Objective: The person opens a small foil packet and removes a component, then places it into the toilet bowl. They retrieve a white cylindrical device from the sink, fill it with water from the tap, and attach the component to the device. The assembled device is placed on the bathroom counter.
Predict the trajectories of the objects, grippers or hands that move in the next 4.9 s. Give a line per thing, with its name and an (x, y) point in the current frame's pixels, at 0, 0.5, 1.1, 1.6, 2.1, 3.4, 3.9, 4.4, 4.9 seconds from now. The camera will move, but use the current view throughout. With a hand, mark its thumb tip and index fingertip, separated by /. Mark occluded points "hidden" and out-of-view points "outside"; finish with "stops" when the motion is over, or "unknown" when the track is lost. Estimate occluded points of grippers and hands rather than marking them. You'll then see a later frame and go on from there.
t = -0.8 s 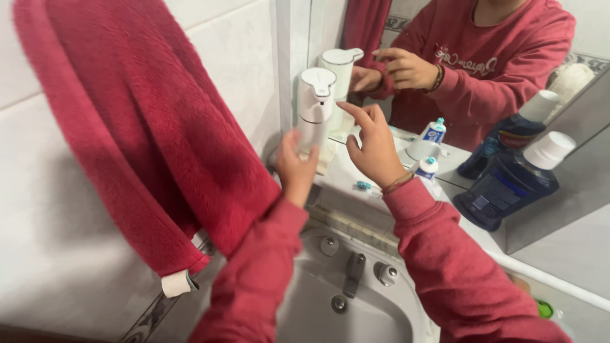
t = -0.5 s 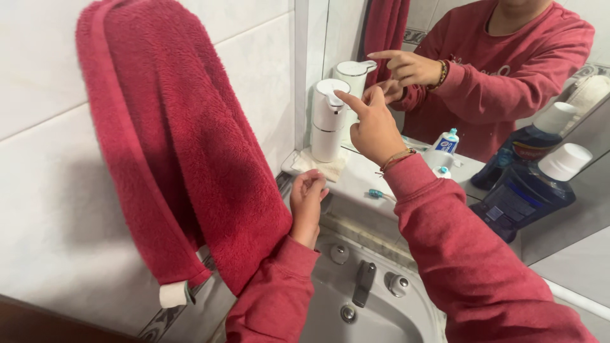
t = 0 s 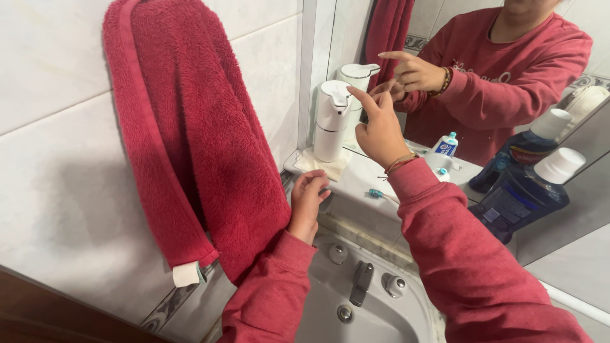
left hand: (323, 180)/(323, 173) (315, 176)/(315, 172) (298, 180)/(301, 176) (296, 177)/(298, 173) (296, 173)/(298, 169) (294, 175)/(296, 172) stops

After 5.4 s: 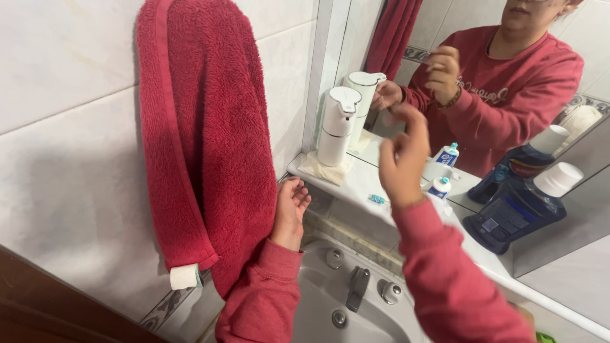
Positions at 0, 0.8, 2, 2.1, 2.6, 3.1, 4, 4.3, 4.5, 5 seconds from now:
left hand: (295, 183)/(297, 181) (323, 171)/(326, 171) (284, 171)/(288, 170) (283, 171)/(287, 170) (286, 171)/(289, 170) (285, 171)/(288, 171) (287, 174)/(290, 174) (288, 173)/(291, 172) (289, 172)/(292, 171) (339, 162)/(359, 156)
right hand: (391, 141)/(399, 109) (406, 237)/(411, 226) (386, 142)/(374, 104) (385, 142)/(374, 105) (383, 145)/(370, 111) (387, 142)/(374, 107) (386, 144)/(377, 103) (389, 149)/(378, 107) (390, 147)/(381, 104) (391, 232)/(397, 203)

